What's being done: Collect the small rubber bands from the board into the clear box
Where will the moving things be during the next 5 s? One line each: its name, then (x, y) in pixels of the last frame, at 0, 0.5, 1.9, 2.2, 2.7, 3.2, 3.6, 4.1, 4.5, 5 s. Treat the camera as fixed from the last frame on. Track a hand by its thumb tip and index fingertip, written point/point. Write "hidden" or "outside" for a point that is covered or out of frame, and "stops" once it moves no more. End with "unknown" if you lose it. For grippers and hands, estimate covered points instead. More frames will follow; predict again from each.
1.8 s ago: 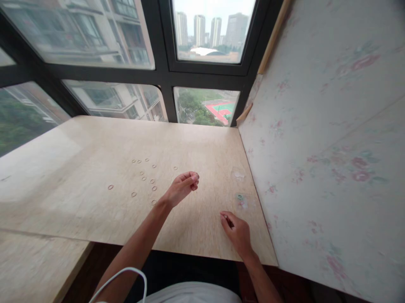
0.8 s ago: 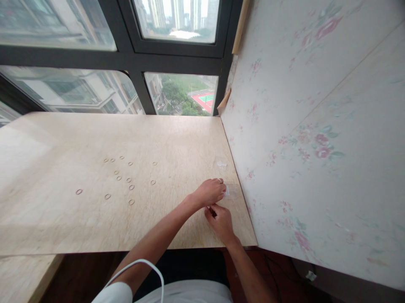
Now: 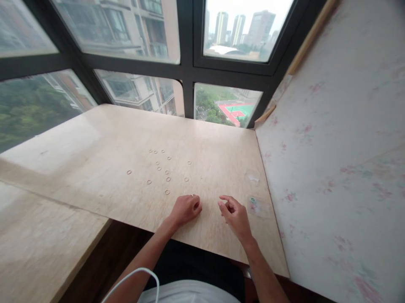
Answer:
small brown rubber band: (168, 179) (168, 179) (253, 203) hidden hidden hidden hidden hidden hidden hidden
small red rubber band: (129, 172) (129, 172) (129, 172) (129, 172) (129, 172) (129, 172) (129, 173) (140, 171) (159, 166) (233, 182)
left hand: (200, 204)/(197, 208) (195, 202)/(193, 208) (194, 199)/(190, 205) (195, 198)/(190, 204) (187, 200)/(184, 203) (128, 172)/(124, 170) (130, 172)/(128, 177) (140, 169)/(140, 172) (158, 166)/(159, 168) (232, 179)/(232, 183)
right hand: (220, 202)/(219, 198) (169, 180)/(169, 177) (253, 201)/(255, 203) (259, 207)/(258, 209) (229, 219)/(229, 216) (231, 218)/(231, 214) (231, 217)/(231, 214) (232, 216)/(231, 214) (234, 214)/(232, 212) (236, 212)/(232, 210)

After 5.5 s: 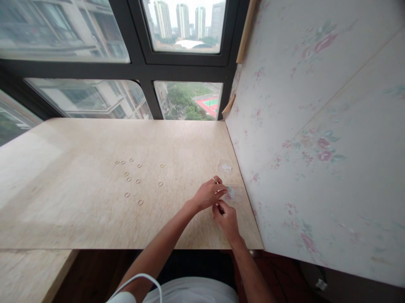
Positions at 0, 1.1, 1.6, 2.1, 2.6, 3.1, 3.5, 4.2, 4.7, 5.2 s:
small tan rubber band: (161, 183) (161, 183) (161, 183) (165, 185) (208, 189) (238, 189) hidden hidden hidden hidden
left hand: (227, 191)/(229, 193) (175, 209)/(180, 206) (173, 217)/(180, 212) (172, 217)/(180, 211) (172, 215)/(179, 211) (172, 213)/(178, 210) (171, 213)/(178, 210) (132, 209)/(133, 202) (138, 205)/(137, 208) (144, 207)/(143, 209)
right hand: (214, 204)/(212, 207) (194, 201)/(195, 196) (161, 188)/(160, 185) (162, 186)/(164, 187) (206, 192)/(209, 191) (237, 190)/(237, 186) (231, 204)/(234, 197) (215, 216)/(220, 224) stops

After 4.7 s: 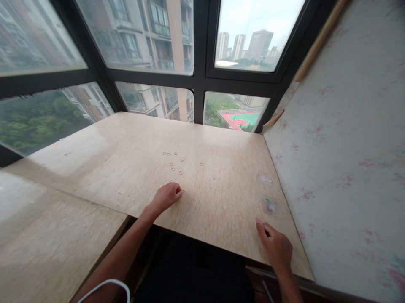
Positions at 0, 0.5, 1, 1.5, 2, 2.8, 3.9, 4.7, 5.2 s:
small brown rubber band: (182, 191) (189, 194) (231, 189) (276, 196) hidden hidden hidden hidden hidden
small brown rubber band: (180, 173) (180, 173) (180, 173) (180, 173) (180, 173) (180, 173) (186, 174) (284, 198) hidden
left hand: (181, 192)/(179, 194) (189, 194)/(187, 196) (231, 188)/(228, 185) (274, 195)/(277, 196) (265, 193)/(267, 191) (209, 204)/(214, 204) (206, 204)/(212, 204) (208, 200)/(212, 201) (208, 199)/(212, 200)
right hand: (258, 221)/(260, 235) (259, 222)/(261, 236) (260, 221)/(262, 237) (263, 221)/(263, 238) (264, 223)/(264, 240) (222, 199)/(224, 211) (185, 173)/(185, 176) (287, 200)/(285, 197) (276, 205)/(275, 200)

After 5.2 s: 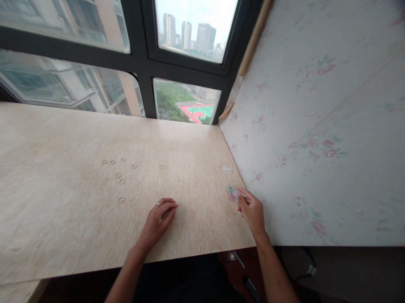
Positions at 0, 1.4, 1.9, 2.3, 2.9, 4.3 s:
small brown rubber band: (121, 199) (120, 201) (137, 207) (199, 186) (242, 183) hidden
left hand: (174, 209)/(178, 208) (119, 206)/(119, 212) (134, 206)/(132, 208) (202, 186)/(198, 183) (244, 184)/(245, 185) (163, 205)/(168, 201)
right hand: (238, 195)/(237, 188) (220, 213)/(226, 226) (222, 213)/(228, 226) (223, 212)/(229, 227) (224, 211)/(227, 226) (219, 214)/(224, 225)

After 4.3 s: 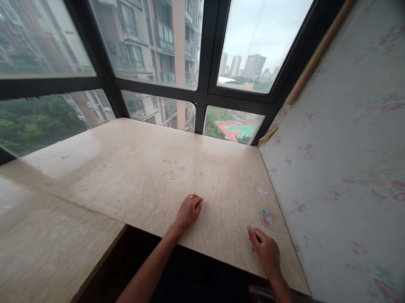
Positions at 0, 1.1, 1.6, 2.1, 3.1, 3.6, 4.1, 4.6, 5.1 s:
small brown rubber band: (182, 168) (182, 168) (182, 168) (185, 172) (213, 183) (267, 215) (278, 212) (279, 215) (278, 216)
right hand: (249, 229)/(252, 243) (208, 193)/(207, 196) (182, 170)/(183, 171) (186, 172)/(188, 175) (214, 183)/(214, 185) (268, 216)/(267, 217) (279, 211)/(278, 212) stops

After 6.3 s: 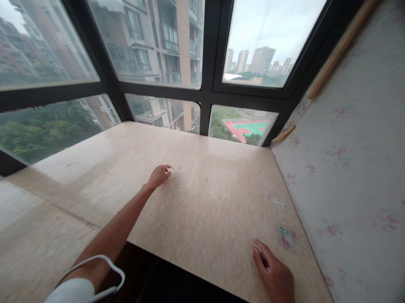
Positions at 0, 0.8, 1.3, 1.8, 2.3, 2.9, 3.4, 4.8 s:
small brown rubber band: (173, 167) (173, 167) (219, 179) (295, 220) (300, 225) hidden hidden hidden
small brown rubber band: (175, 184) (175, 184) (175, 184) (175, 184) (175, 184) (175, 184) (175, 184) (206, 198)
left hand: (169, 171)/(171, 168) (172, 169)/(172, 170) (219, 178)/(218, 180) (293, 219)/(294, 222) (293, 224)/(299, 227) (208, 207)/(212, 204) (186, 210)/(191, 208) (181, 204)/(185, 201)
right hand: (256, 250)/(252, 241) (255, 249)/(251, 242) (257, 249)/(249, 242) (258, 249)/(250, 242) (258, 248)/(250, 241) (257, 250)/(250, 244) (199, 205)/(199, 199) (205, 201)/(205, 201)

